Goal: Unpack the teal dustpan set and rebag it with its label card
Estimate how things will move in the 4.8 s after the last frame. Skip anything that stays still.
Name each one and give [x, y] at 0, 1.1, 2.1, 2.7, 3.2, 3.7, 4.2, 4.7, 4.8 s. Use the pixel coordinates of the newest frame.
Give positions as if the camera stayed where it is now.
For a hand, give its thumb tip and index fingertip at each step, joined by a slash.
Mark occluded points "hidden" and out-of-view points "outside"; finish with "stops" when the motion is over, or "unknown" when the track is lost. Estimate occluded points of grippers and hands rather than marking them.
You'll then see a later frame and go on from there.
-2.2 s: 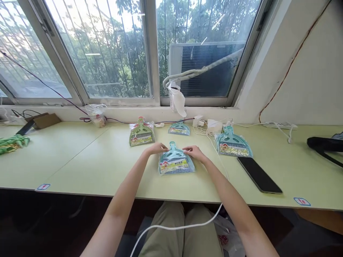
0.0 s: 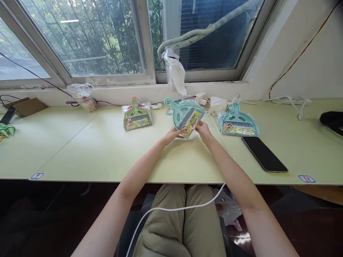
teal dustpan: [186, 117] [189, 134] [196, 116] [181, 118] [188, 119] [178, 120] [178, 139] stops
teal hand brush with grey bristles: [185, 116] [187, 134] [195, 115] [181, 118] [190, 117] [201, 123] [205, 140] stops
yellow printed label card: [191, 123] [198, 133] [204, 119] [204, 129] stops
clear plastic bag: [185, 117] [182, 134] [165, 125] [157, 124] stops
left hand: [186, 127]/[186, 125] [176, 126]/[176, 127] [165, 116]/[159, 108] [171, 119]/[171, 115] [189, 127]/[187, 117] [168, 114]/[172, 116] [170, 129]/[171, 130] stops
right hand: [191, 122]/[192, 122] [196, 133]/[194, 128] [204, 117]/[206, 117] [206, 124]/[212, 117] [187, 124]/[188, 119] [203, 115]/[200, 119] [199, 136]/[206, 137] [206, 130]/[206, 130] [208, 130]/[206, 129]

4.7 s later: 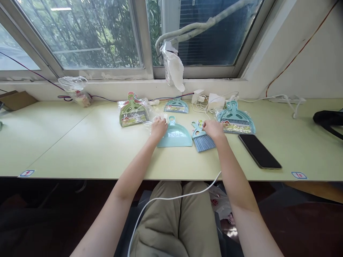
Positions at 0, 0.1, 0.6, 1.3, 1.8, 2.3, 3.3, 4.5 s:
teal dustpan: [175, 135] [175, 135] [170, 127] [186, 138] [183, 138] [183, 127] [174, 121] [181, 122]
teal hand brush with grey bristles: [201, 136] [201, 136] [196, 132] [185, 135] [182, 135] [182, 125] [174, 120] [180, 121]
yellow printed label card: [200, 126] [200, 126] hidden hidden hidden hidden hidden [186, 127]
left hand: [166, 123]/[167, 124] [167, 125]/[167, 125] [159, 119]/[161, 119] [182, 125]/[183, 127] [181, 128]/[178, 129] [178, 125]/[177, 123] [173, 123]/[168, 118] [180, 129]/[175, 121]
right hand: [203, 128]/[203, 128] [205, 127]/[203, 126] [196, 123]/[196, 121] [185, 127]/[183, 126] [182, 128]/[182, 128] [198, 124]/[198, 120] unknown

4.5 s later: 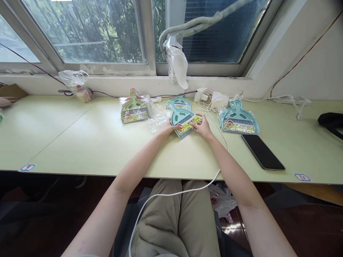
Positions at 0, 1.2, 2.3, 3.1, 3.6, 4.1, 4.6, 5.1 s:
teal dustpan: [184, 121] [181, 114] [183, 114] [184, 116] [185, 116] [185, 116] [186, 116] [191, 115]
teal hand brush with grey bristles: [183, 119] [180, 113] [182, 113] [183, 114] [184, 114] [184, 114] [185, 114] [190, 113]
yellow printed label card: [188, 125] [186, 120] [188, 119] [189, 120] [190, 120] [191, 119] [192, 119] [196, 117]
left hand: [183, 127]/[178, 119] [182, 123]/[176, 113] [181, 123]/[177, 115] [183, 125]/[177, 113] [183, 125]/[178, 114] [184, 126]/[179, 114] [174, 115]/[177, 117] [165, 123]/[169, 125]
right hand: [190, 123]/[195, 115] [187, 121]/[186, 122] [189, 121]/[189, 122] [192, 120]/[190, 121] [190, 121]/[190, 120] [191, 121]/[191, 119] [191, 121]/[192, 119] [196, 120]/[196, 118]

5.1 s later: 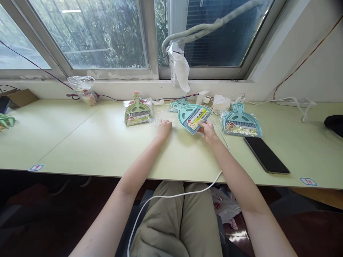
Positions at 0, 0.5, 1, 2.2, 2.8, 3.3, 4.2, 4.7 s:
teal dustpan: [193, 117] [188, 122] [189, 120] [190, 115] [189, 113] [191, 111] [191, 114] [187, 116]
teal hand brush with grey bristles: [192, 116] [187, 122] [188, 119] [189, 113] [188, 112] [190, 110] [190, 113] [186, 113]
clear plastic bag: [161, 119] [156, 113] [164, 108] [181, 111] [182, 108] [186, 107] [186, 110] [183, 112]
left hand: [167, 126]/[171, 127] [161, 122]/[163, 122] [165, 117]/[168, 117] [185, 121]/[185, 119] [183, 119]/[189, 121] [191, 124]/[192, 121] [186, 124]/[184, 123] [186, 124]/[186, 121]
right hand: [197, 122]/[198, 120] [195, 126]/[195, 124] [194, 124]/[195, 123] [194, 121]/[196, 120] [195, 119]/[196, 117] [196, 118]/[197, 118] [193, 121]/[195, 120] [190, 121]/[192, 120]

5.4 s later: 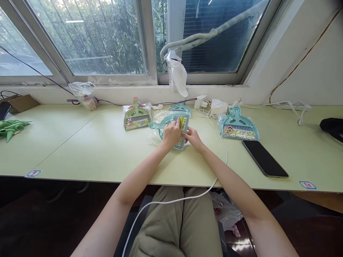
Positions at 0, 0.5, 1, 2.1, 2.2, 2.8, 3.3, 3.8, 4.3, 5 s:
teal dustpan: [173, 130] [172, 130] [174, 128] [195, 115] [191, 115] [189, 117] [188, 118] [183, 116] stops
teal hand brush with grey bristles: [171, 128] [171, 127] [173, 126] [195, 114] [191, 114] [189, 115] [187, 116] [182, 115] stops
yellow printed label card: [182, 131] [182, 131] [183, 129] [198, 121] [194, 121] [193, 123] [192, 124] [186, 121] stops
clear plastic bag: [169, 128] [170, 128] [172, 127] [195, 115] [191, 115] [189, 117] [188, 118] [183, 118] stops
left hand: [178, 128]/[179, 118] [178, 129]/[181, 118] [180, 127]/[181, 116] [188, 125]/[190, 127] [183, 122]/[184, 122] [182, 125]/[182, 125] [185, 129]/[181, 126] [178, 125]/[175, 121] [179, 121]/[177, 118] [179, 121]/[178, 118]
right hand: [178, 133]/[180, 130] [179, 133]/[180, 130] [180, 132]/[181, 129] [197, 123]/[199, 124] [193, 124]/[196, 124] [191, 125]/[193, 124] [191, 125]/[191, 125] [205, 119]/[199, 123] [191, 124]/[189, 123] [190, 127]/[186, 122]

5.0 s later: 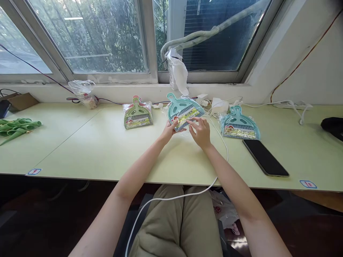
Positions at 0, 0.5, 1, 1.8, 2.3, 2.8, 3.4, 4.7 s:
left hand: [180, 119]/[179, 117] [182, 123]/[179, 118] [182, 125]/[179, 119] [181, 125]/[178, 118] [182, 126]/[179, 119] [181, 125]/[177, 118] stops

